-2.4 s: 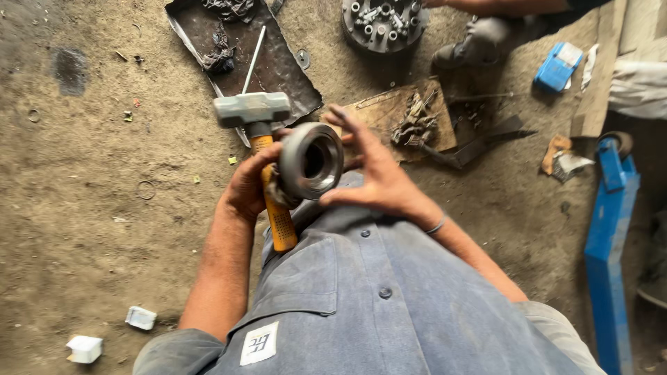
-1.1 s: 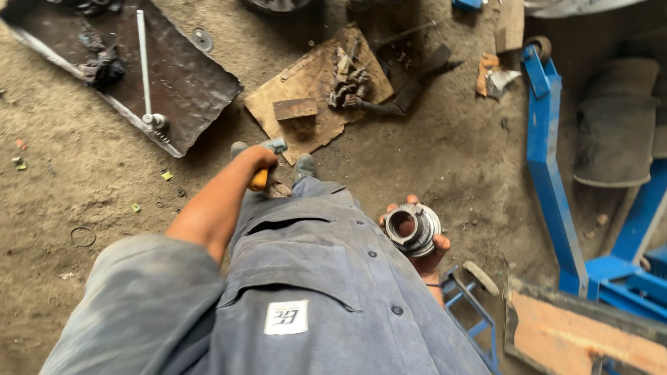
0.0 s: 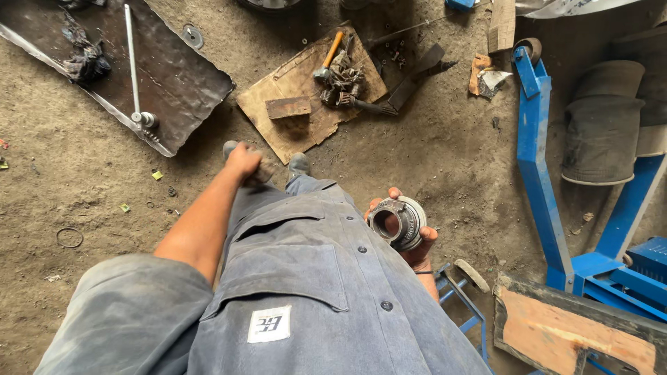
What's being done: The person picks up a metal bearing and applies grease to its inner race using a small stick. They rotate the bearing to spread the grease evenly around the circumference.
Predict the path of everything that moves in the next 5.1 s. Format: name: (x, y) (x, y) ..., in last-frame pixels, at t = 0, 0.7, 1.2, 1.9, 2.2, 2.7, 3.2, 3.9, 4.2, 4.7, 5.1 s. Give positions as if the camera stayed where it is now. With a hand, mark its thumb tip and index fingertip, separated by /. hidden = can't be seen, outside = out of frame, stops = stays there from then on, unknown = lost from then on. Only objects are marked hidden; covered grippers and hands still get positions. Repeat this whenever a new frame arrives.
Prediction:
steel ring bearing: (402, 222) (402, 198) (377, 179) (409, 286) (409, 261) (318, 154) (139, 162) outside outside outside hidden
metal bearing sleeve hub: (389, 223) (387, 196) (340, 165) (313, 129) (304, 118) (304, 118) hidden hidden hidden hidden hidden
dirty crumpled rag: (262, 172) (323, 94) (323, 94) (323, 94) (323, 94) (323, 94) hidden hidden hidden hidden hidden
left hand: (260, 153)/(251, 144) (309, 131)/(303, 130) (350, 139)/(351, 148) (296, 145)/(274, 139) (257, 148)/(240, 148) (181, 249)/(188, 251) (60, 295)/(74, 298) outside outside outside outside
right hand: (423, 228)/(394, 194) (421, 201)/(392, 170) (381, 183)/(371, 147) (406, 271)/(404, 270) (408, 242)/(403, 239) (302, 146)/(308, 136) (101, 173)/(123, 160) outside outside unknown

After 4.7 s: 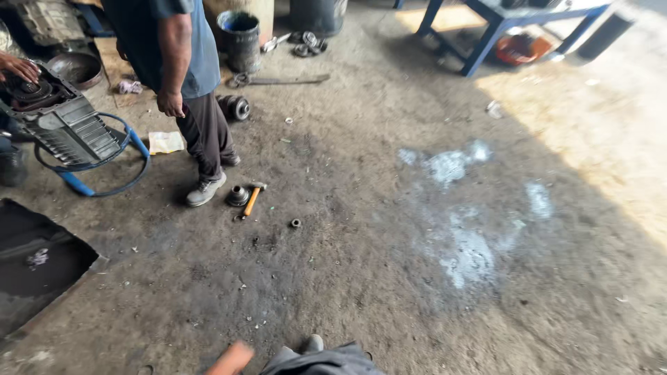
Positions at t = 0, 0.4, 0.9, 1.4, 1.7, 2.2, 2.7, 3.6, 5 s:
steel ring bearing: (402, 374) (416, 237) (425, 141) (361, 7) outside outside outside outside outside
left hand: (260, 352)/(248, 363) (346, 201)/(340, 205) (333, 119)/(330, 125) (335, 30)/(338, 40) outside outside outside outside outside

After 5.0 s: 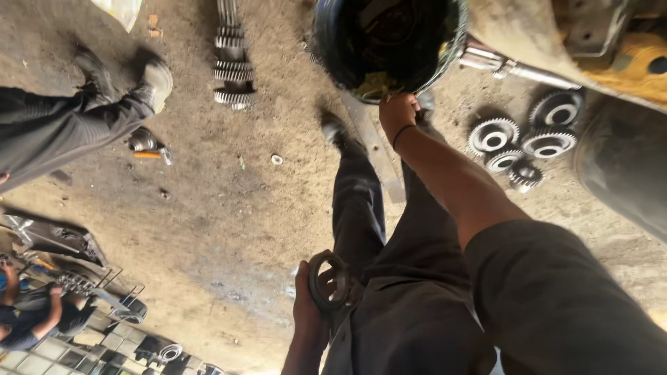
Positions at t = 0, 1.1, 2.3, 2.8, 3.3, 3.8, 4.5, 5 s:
steel ring bearing: (328, 280) outside outside outside outside outside outside outside
left hand: (299, 266)/(329, 257) outside outside outside outside outside outside outside
right hand: (391, 113)/(391, 99) outside outside outside outside outside outside outside

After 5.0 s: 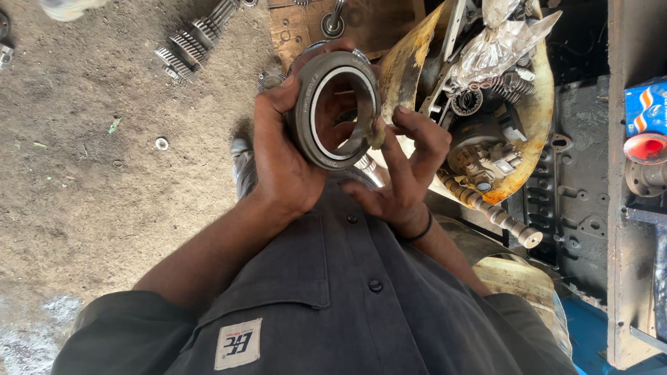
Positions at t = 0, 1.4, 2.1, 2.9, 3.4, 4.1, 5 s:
steel ring bearing: (337, 110) (317, 100) (320, 90) (317, 90) (318, 88) (308, 98) (316, 121)
left hand: (286, 80)/(343, 56) (264, 75)/(320, 35) (269, 70)/(315, 31) (269, 73)/(306, 25) (276, 76)/(303, 27) (267, 92)/(283, 41) (268, 114)/(296, 62)
right hand: (342, 185)/(381, 122) (335, 153)/(356, 136) (337, 145)/(352, 131) (334, 150)/(352, 137) (337, 145)/(356, 129) (330, 160)/(367, 134) (335, 169)/(361, 159)

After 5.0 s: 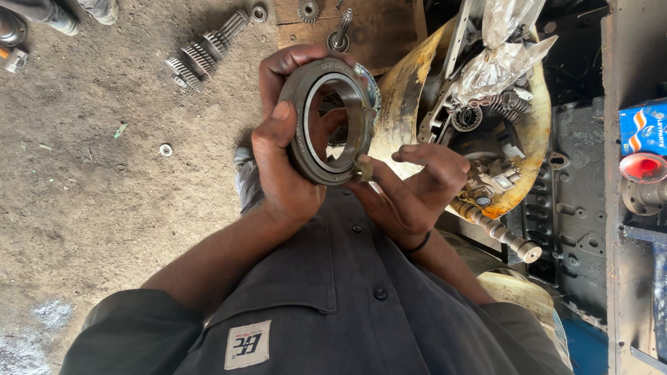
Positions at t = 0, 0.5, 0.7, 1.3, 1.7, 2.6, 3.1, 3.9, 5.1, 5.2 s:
steel ring bearing: (328, 122) (322, 118) (319, 120) (235, 132) (95, 170) outside outside outside outside outside
left hand: (285, 113)/(311, 67) (281, 111)/(305, 66) (269, 113)/(298, 79) (173, 124)/(210, 92) outside/(36, 132) outside outside outside outside outside
right hand: (342, 173)/(367, 162) (339, 172)/(372, 159) (333, 174)/(374, 154) (265, 153)/(278, 101) (164, 156)/(138, 101) (9, 178)/outside (85, 136)/(82, 102) (46, 167)/(29, 132) outside outside

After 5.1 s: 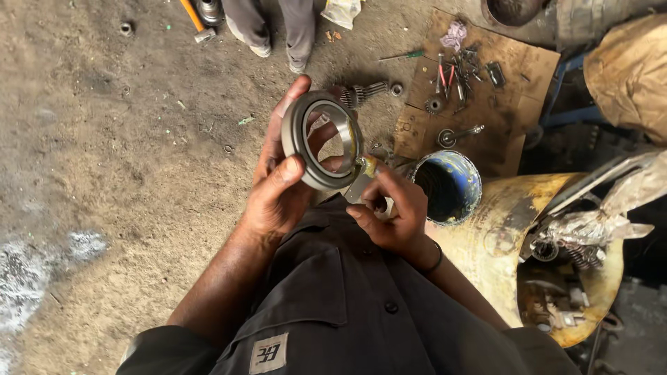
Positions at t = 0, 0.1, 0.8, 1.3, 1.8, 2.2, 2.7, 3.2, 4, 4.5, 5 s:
steel ring bearing: (323, 141) (328, 140) (335, 131) (337, 139) (340, 145) (343, 140) (334, 144) (342, 146) (355, 155) (358, 155) (376, 159)
left hand: (298, 166)/(301, 82) (308, 171)/(307, 80) (322, 169)/(312, 71) (318, 170)/(319, 76) (325, 171)/(317, 88) (322, 164)/(313, 87) (314, 175)/(307, 83) (333, 179)/(316, 87) (341, 199)/(328, 98) (349, 197)/(326, 102) (376, 207)/(340, 113)
right hand: (348, 205)/(371, 155) (351, 207)/(376, 153) (377, 202)/(399, 145) (354, 198)/(370, 157) (361, 191)/(384, 165) (339, 208)/(372, 143) (356, 212)/(395, 154) (358, 196)/(382, 174) (354, 210)/(381, 172) (363, 206)/(393, 183) (376, 207)/(410, 185)

